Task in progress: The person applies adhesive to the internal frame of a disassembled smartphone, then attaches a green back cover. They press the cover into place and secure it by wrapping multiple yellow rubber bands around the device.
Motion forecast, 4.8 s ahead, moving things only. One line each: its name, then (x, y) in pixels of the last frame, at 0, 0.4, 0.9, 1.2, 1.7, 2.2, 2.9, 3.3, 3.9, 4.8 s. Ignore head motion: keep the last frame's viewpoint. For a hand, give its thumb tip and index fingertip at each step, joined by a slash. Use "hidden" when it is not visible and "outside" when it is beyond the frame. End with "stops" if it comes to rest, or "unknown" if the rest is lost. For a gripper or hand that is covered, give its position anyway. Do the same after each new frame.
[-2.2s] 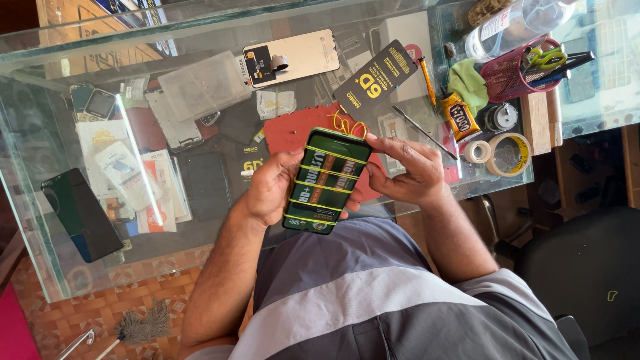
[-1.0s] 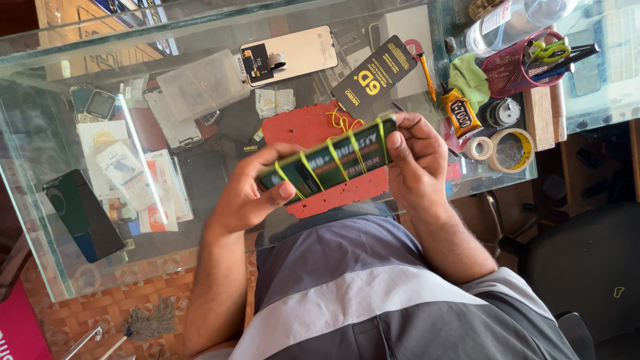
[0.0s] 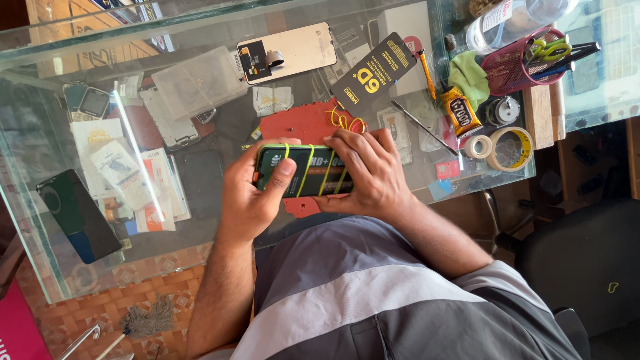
green smartphone wrapped in rubber bands: (306, 171) (262, 167) (291, 168) (302, 168) (304, 169) (312, 164) (305, 169) (305, 177) (331, 179) (301, 147)
yellow rubber band: hidden hidden (355, 134) (343, 137) (347, 143) (337, 148) (335, 152) (377, 160) (331, 189) hidden
tangle of yellow rubber bands: (346, 121) (346, 121) (343, 130) (336, 135) (341, 132) stops
left hand: (289, 158)/(293, 146) (246, 150)/(244, 139) (295, 148)/(290, 130) (335, 170)/(320, 136) (325, 151)/(324, 140) (339, 160)/(329, 141) (332, 151)/(328, 144) (335, 157)/(329, 150) (335, 190)/(337, 162) (223, 129)/(244, 141)
right hand: (316, 191)/(328, 138) (383, 124)/(385, 108) (363, 132)/(368, 131) (353, 138)/(358, 134) (368, 131)/(369, 138) (351, 147)/(355, 141) (351, 156)/(342, 151) (444, 165)/(443, 186) (323, 229)/(320, 162) (369, 129)/(375, 124)

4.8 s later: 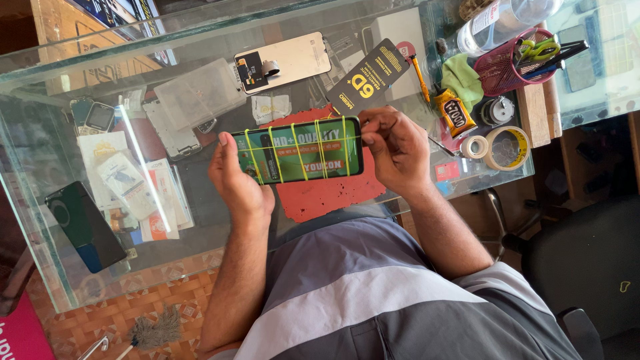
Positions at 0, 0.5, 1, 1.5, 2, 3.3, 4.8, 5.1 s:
green smartphone wrapped in rubber bands: (297, 151) (321, 164) (282, 174) (293, 171) (282, 167) (280, 163) (263, 146) (275, 148)
thin orange-yellow rubber band: hidden hidden hidden hidden (294, 151) (280, 166) (261, 152) (272, 153)
thin orange-yellow rubber band: hidden hidden hidden hidden hidden (339, 138) (277, 146) (278, 142)
left hand: (220, 136)/(242, 147) (308, 182)/(291, 135) (280, 168)/(279, 161) (303, 168)/(292, 147) (264, 157)/(262, 146) (270, 144)/(266, 135) (211, 116)/(204, 115) (228, 112)/(224, 110)
right hand: (363, 131)/(368, 126) (333, 173)/(329, 156) (359, 149)/(365, 139) (360, 124)/(366, 123) (344, 156)/(337, 148) (348, 144)/(345, 133) (332, 171)/(336, 163) (331, 176)/(336, 145)

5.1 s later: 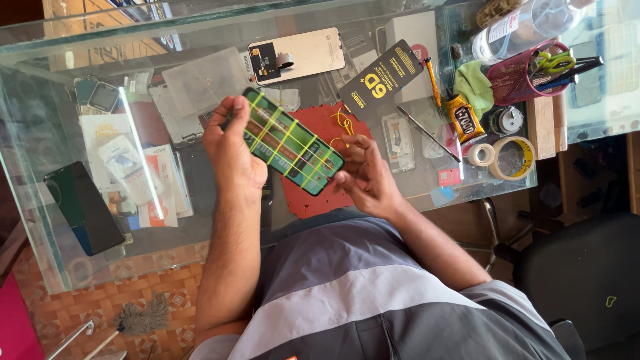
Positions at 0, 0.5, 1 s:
green smartphone wrapped in rubber bands: (284, 141) (292, 139) (298, 136)
thin orange-yellow rubber band: (287, 136) (298, 134) (311, 132)
left hand: (240, 101)/(235, 99) (240, 89)/(250, 93) (240, 99)/(256, 87)
right hand: (339, 173)/(345, 143) (338, 171)/(327, 149) (339, 177)/(329, 153)

